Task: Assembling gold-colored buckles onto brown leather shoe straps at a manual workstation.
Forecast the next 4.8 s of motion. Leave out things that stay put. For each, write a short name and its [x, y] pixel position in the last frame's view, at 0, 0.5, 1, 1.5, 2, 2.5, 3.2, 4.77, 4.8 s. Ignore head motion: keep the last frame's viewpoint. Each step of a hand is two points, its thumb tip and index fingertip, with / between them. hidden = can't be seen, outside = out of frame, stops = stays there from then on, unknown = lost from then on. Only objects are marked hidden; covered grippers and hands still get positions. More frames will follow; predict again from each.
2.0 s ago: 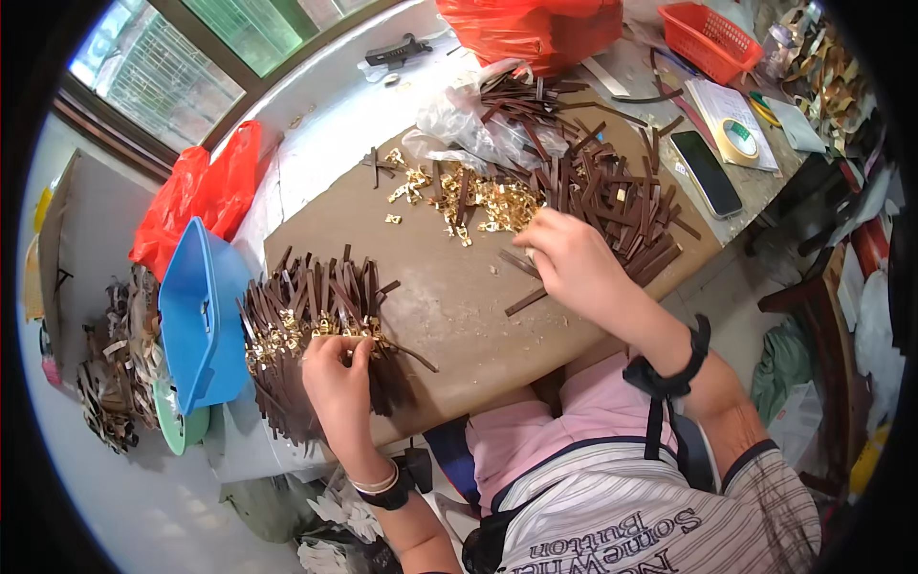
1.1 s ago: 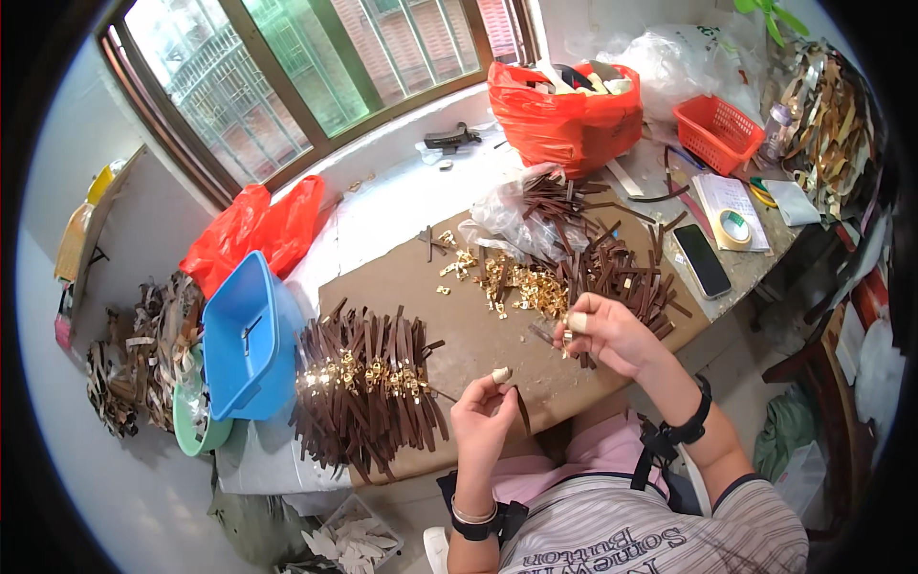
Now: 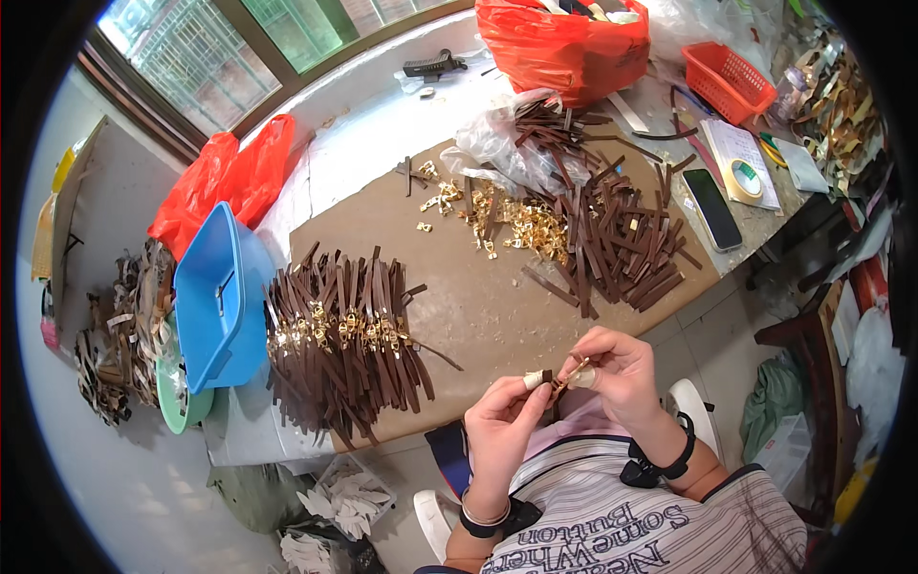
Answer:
brown leather strap: [552, 395] [553, 400] [551, 400] [549, 409] [536, 408] [526, 407] [552, 406] [577, 454] [580, 454]
gold buckle: [572, 373] [573, 370] [572, 368] [567, 372] [558, 376] [557, 376] [537, 376] [572, 403] [579, 402]
left hand: [543, 391]/[542, 373] [548, 396]/[549, 384] [546, 395]/[547, 385] [545, 397]/[544, 385] [549, 405]/[533, 396] [541, 404]/[529, 393] [519, 386]/[519, 382] [564, 404]/[567, 398] [573, 403]/[577, 399]
right hand: [578, 373]/[574, 356] [579, 372]/[573, 355] [575, 370]/[571, 351] [570, 369]/[565, 348] [559, 375]/[554, 349] [559, 386]/[555, 353] [559, 380]/[542, 380] [582, 394]/[563, 384] [587, 401]/[568, 391]

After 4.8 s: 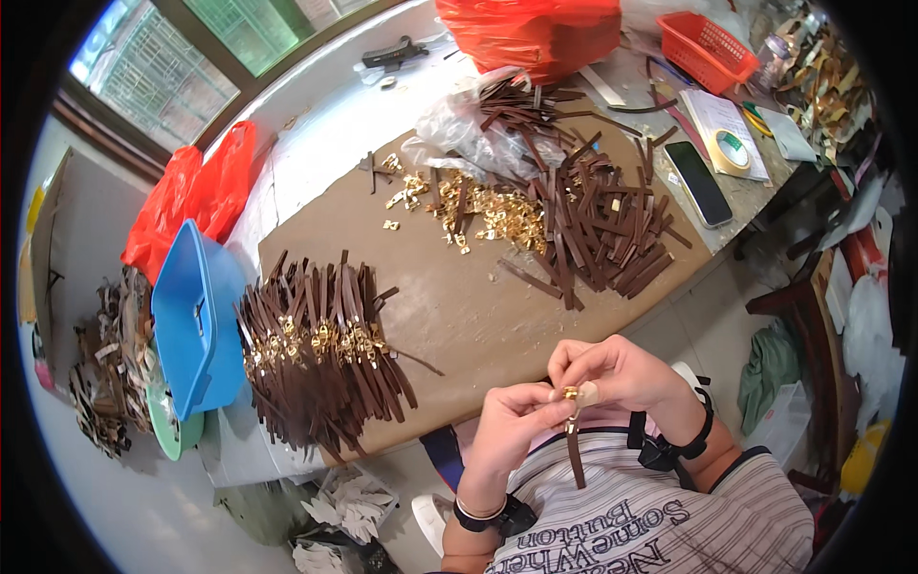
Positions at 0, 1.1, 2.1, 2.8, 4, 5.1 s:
brown leather strap: [575, 458] [593, 400] [583, 394] [509, 402] [532, 423] [320, 367]
gold buckle: [571, 403] [581, 397] [555, 410] [517, 396] [551, 415] [320, 334]
brown leather strap: [529, 278] [518, 373] [501, 432] [559, 452] [502, 372] [316, 306]
left hand: [565, 404]/[568, 399] [553, 382]/[552, 367] [538, 421]/[530, 409] [519, 421]/[522, 419] [540, 413]/[527, 404] [326, 337]/[320, 343]
right hand: [580, 403]/[558, 393] [599, 387]/[590, 385] [569, 402]/[561, 386] [551, 413]/[537, 398] [568, 426]/[563, 424] [472, 253]/[468, 249]

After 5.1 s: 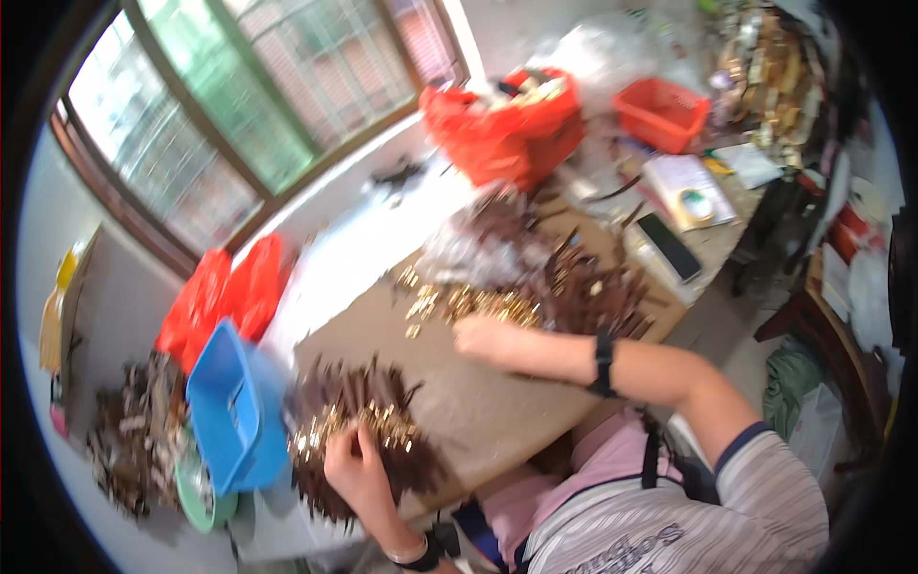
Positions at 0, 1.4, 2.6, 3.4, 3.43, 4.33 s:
gold buckle: hidden [565, 428] [569, 448] stops
brown leather strap: hidden [489, 433] [493, 458] [509, 474] [509, 474] [515, 492]
left hand: [363, 427]/[357, 433] [519, 434]/[520, 421] [519, 460]/[516, 444] [537, 463]/[532, 450] [536, 463]/[531, 449] [546, 472]/[539, 460]
right hand: [478, 352]/[475, 349] [565, 436]/[558, 430] [563, 461]/[559, 452] [565, 451]/[558, 447] [565, 450]/[559, 447] [565, 445]/[563, 439]

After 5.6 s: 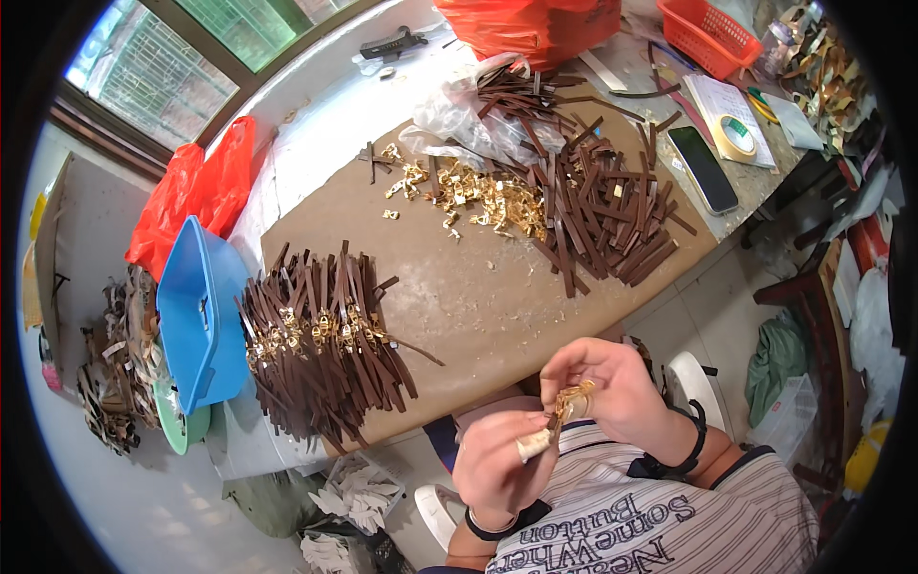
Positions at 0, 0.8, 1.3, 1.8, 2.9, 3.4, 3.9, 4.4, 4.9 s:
gold buckle: [574, 395] [513, 381] [519, 388] [530, 402] [643, 334] [597, 382] [586, 399] [579, 403] [572, 401]
brown leather strap: [554, 428] [533, 407] [540, 407] [538, 412] [629, 354] hidden hidden hidden hidden
brown leather strap: hidden hidden hidden hidden [558, 264] [537, 331] [527, 355] [520, 362] [515, 376]
left hand: [552, 422]/[535, 430] [509, 383]/[518, 382] [516, 391]/[514, 383] [529, 406]/[518, 397] [567, 285]/[553, 288] [566, 360]/[569, 353] [558, 384]/[557, 374] [553, 393]/[555, 382] [551, 402]/[549, 390]
right hand: [564, 406]/[556, 392] [546, 407]/[527, 406] [551, 415]/[535, 403] [549, 423]/[543, 415] [650, 326]/[648, 319] [603, 372]/[602, 373] [594, 386]/[589, 389] [593, 390]/[585, 392] [587, 393]/[582, 395]

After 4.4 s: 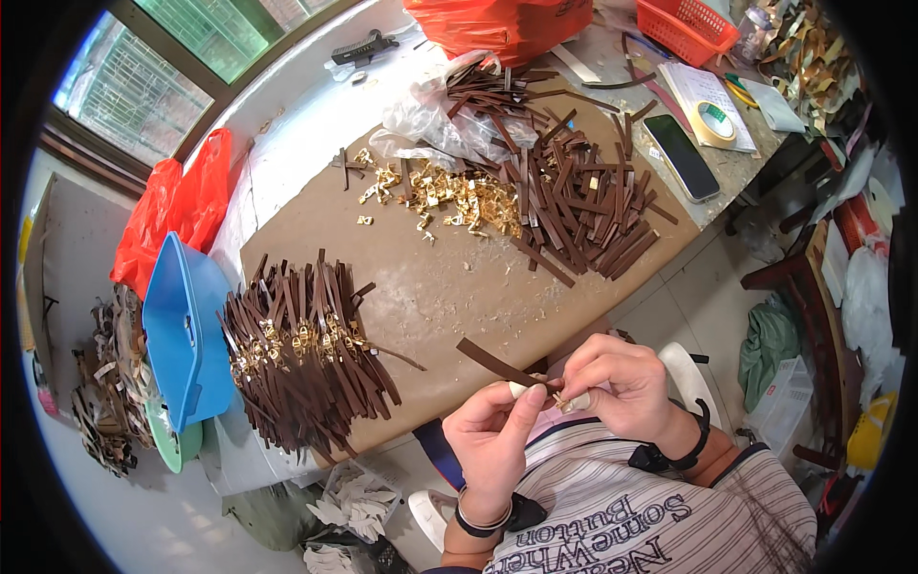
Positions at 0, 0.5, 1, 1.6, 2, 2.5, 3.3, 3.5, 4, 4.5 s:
gold buckle: [562, 403] [554, 401] [553, 405] [547, 392] [522, 365] [519, 393] [507, 391] [484, 375] [283, 345] hidden
brown leather strap: hidden hidden hidden hidden hidden [483, 359] [460, 350] [447, 324] [273, 311] hidden
brown leather strap: [498, 364] [494, 379] [490, 411] [553, 470] [558, 425] [535, 413] [522, 412] [498, 397] [295, 378] hidden
left hand: [534, 394]/[536, 383] [533, 403]/[530, 391] [539, 408]/[532, 399] [536, 410]/[527, 410] [514, 411]/[508, 408] [515, 392]/[516, 391] [518, 394]/[505, 405] [473, 379]/[467, 391] [303, 356]/[292, 354] [516, 266]/[502, 281]
right hand: [576, 388]/[567, 392] [571, 392]/[564, 394] [570, 386]/[561, 384] [566, 385]/[561, 383] [554, 396]/[534, 390] [544, 419]/[529, 411] [537, 413]/[527, 416] [518, 396]/[509, 400] [487, 235]/[488, 232] [595, 244]/[590, 222]

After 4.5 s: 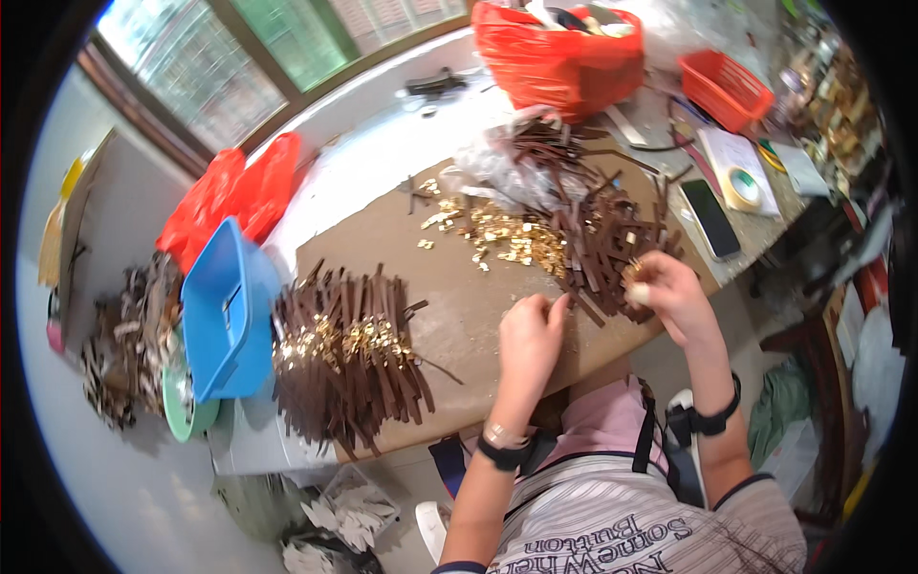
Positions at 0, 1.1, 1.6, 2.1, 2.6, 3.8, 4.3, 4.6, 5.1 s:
gold buckle: [631, 273] [560, 387] [690, 377] [688, 391] [686, 407] [673, 400] [645, 404] [648, 407] [647, 394]
brown leather strap: [581, 303] hidden hidden hidden [668, 405] [657, 398] [649, 405] [653, 407] [659, 401]
left hand: [564, 303]/[549, 314] [548, 399]/[551, 379] [644, 376]/[645, 360] [680, 374]/[684, 365] [648, 404]/[653, 392] [634, 406]/[640, 397] [617, 411]/[617, 405] [615, 410]/[616, 403] [632, 412]/[640, 407]
right hand: [635, 291]/[633, 272] [550, 399]/[537, 378] [676, 380]/[672, 375] [706, 394]/[708, 384] [680, 409]/[682, 401] [666, 399]/[664, 396] [653, 410]/[652, 402] [656, 407]/[657, 405] [658, 403]/[648, 379]

